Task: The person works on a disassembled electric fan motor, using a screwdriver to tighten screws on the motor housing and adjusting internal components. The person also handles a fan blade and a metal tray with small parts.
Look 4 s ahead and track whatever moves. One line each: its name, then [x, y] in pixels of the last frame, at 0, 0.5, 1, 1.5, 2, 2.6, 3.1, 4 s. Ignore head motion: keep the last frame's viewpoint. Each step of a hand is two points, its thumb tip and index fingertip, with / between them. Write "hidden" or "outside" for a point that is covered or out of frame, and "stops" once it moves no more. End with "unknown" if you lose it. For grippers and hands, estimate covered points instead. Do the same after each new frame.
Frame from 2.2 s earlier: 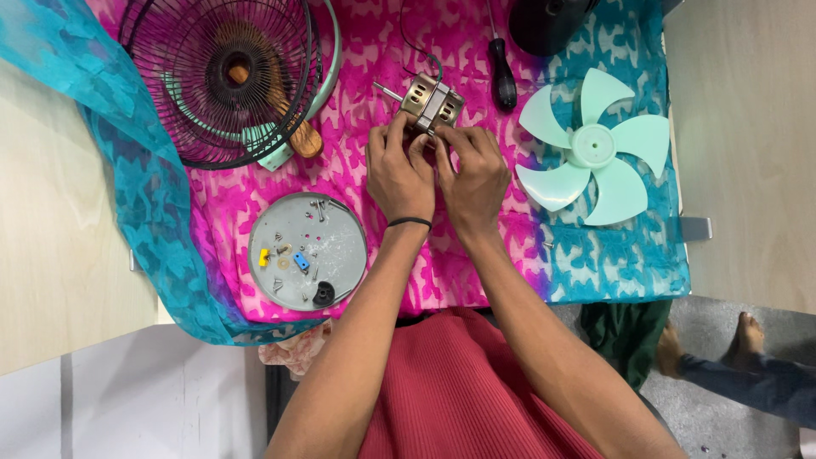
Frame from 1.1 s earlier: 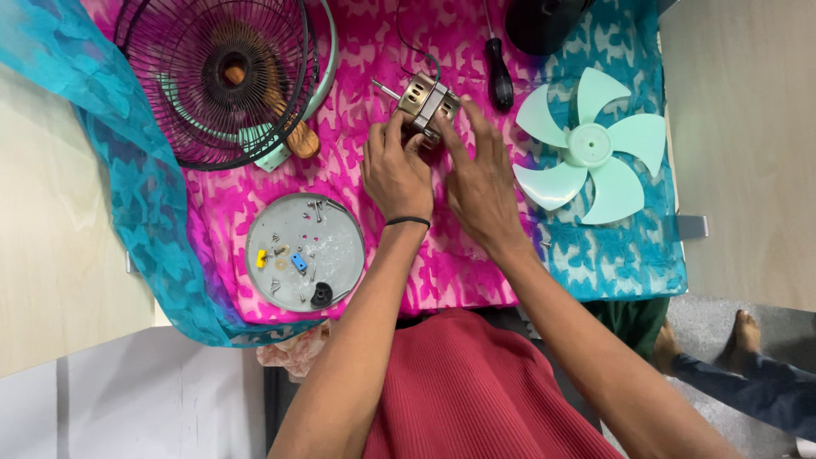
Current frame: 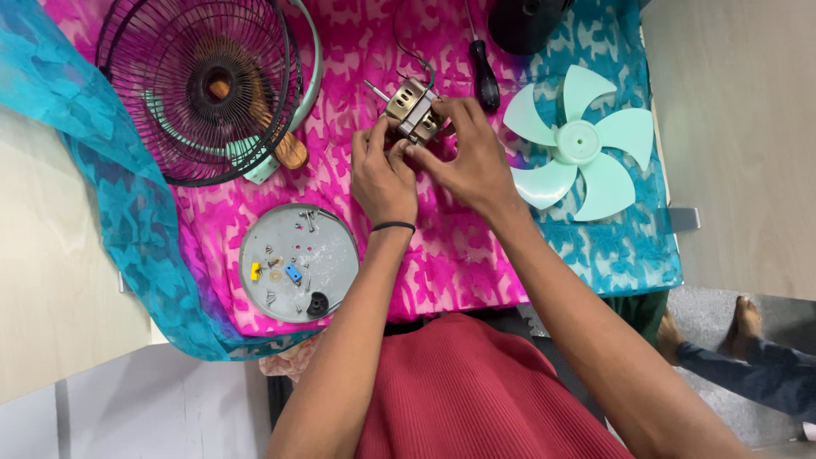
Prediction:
right hand: [416, 145]/[436, 106] [417, 140]/[446, 119] [427, 123]/[447, 120] [439, 107]/[456, 117] [424, 119]/[455, 115] [423, 118]/[449, 113] [442, 114]/[446, 93] [414, 130]/[442, 93]

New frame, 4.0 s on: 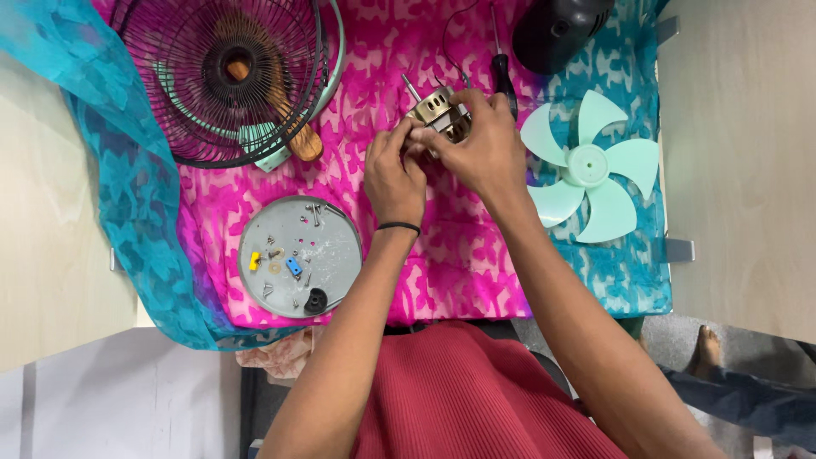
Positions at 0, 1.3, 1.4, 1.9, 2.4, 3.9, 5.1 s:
metal fan motor: [440, 120] [434, 124] [432, 124] [440, 133] [435, 144] [420, 160] [417, 153]
long metal screw: [316, 217] [316, 217] [316, 217] [316, 217] [316, 217] [303, 229] hidden
left hand: [410, 148]/[408, 117] [400, 187]/[388, 142] [399, 187]/[390, 144] [456, 180]/[397, 112] [439, 169]/[401, 129] [304, 233]/[294, 230] [384, 149]/[381, 138]
right hand: [429, 133]/[460, 101] [414, 164]/[452, 92] [417, 162]/[455, 93] [455, 148]/[448, 139] [440, 163]/[457, 123] [313, 230]/[301, 216] [448, 172]/[450, 152]

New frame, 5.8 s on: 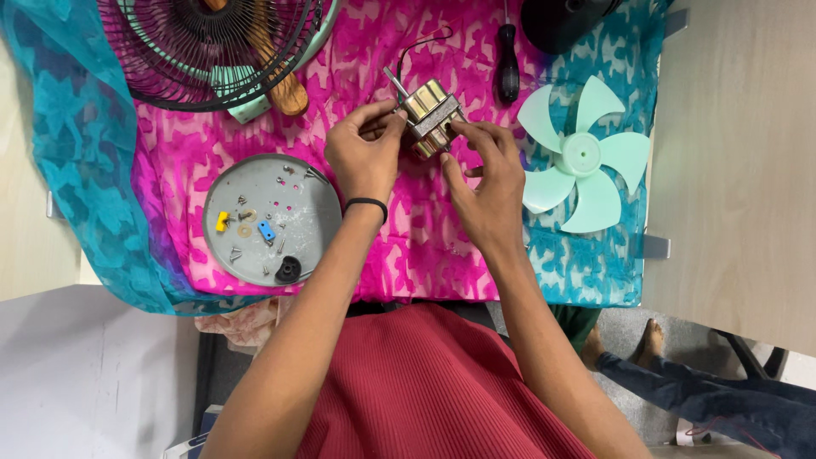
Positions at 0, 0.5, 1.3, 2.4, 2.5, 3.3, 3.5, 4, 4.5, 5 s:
metal fan motor: [431, 117] [434, 119] [424, 112] [424, 115] [424, 115] [422, 99] [423, 96] [431, 122] [443, 119] [471, 114]
left hand: [399, 115]/[390, 103] [405, 122]/[400, 111] [409, 134]/[403, 116] [411, 151]/[398, 119] [409, 145]/[398, 119] [412, 138]/[401, 113] [409, 134]/[399, 110] [403, 152]/[401, 128] [404, 145]/[398, 120] [430, 140]/[420, 116]
right hand: [446, 156]/[456, 121] [436, 165]/[447, 124] [270, 217]/[259, 204] [445, 142]/[451, 131] [431, 151]/[437, 142] [421, 141]/[427, 125] [421, 141]/[425, 126] [425, 150]/[416, 126] [429, 151]/[422, 119] [455, 148]/[458, 127]

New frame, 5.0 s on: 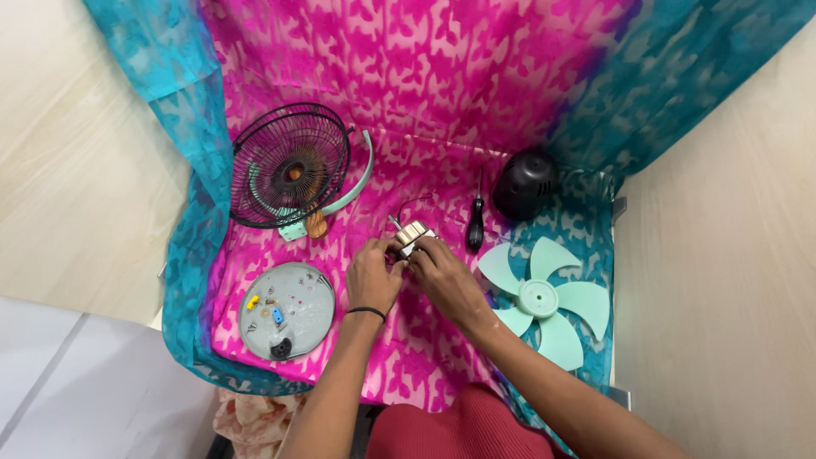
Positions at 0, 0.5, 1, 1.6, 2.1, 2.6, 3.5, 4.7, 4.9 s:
metal fan motor: [414, 242] [449, 222] [466, 209] stops
left hand: [402, 264]/[396, 248] [440, 232]/[438, 218] [467, 216]/[472, 201] [466, 211]/[469, 198] stops
right hand: [412, 266]/[413, 253] [457, 240]/[461, 227] [485, 218]/[485, 213] [484, 229]/[482, 211] [506, 235]/[502, 228] [488, 229]/[490, 222] [500, 218]/[502, 214] [483, 233]/[486, 229] [475, 230]/[485, 229]

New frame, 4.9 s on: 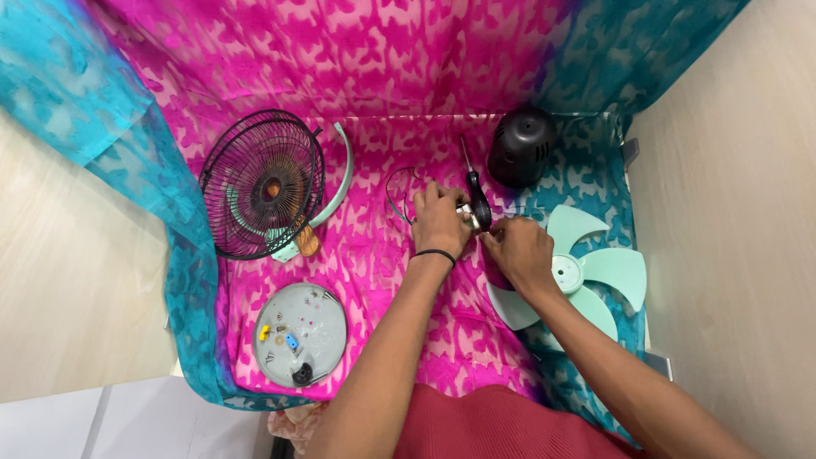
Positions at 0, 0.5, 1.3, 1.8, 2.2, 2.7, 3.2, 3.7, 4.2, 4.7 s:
left hand: [465, 218]/[466, 201] [465, 217]/[465, 201] [464, 222]/[470, 205] [470, 221]/[470, 205] [472, 221]/[472, 206] [479, 218]/[475, 205] [481, 221]/[469, 209] [480, 217]/[468, 203] stops
right hand: [483, 235]/[493, 230] [503, 219]/[508, 217] [485, 225]/[481, 217] [484, 228]/[483, 220] [488, 226]/[488, 219] [491, 226]/[494, 219] [487, 228]/[487, 219] [485, 218]/[489, 213] [482, 218]/[484, 212] [486, 223]/[490, 217]

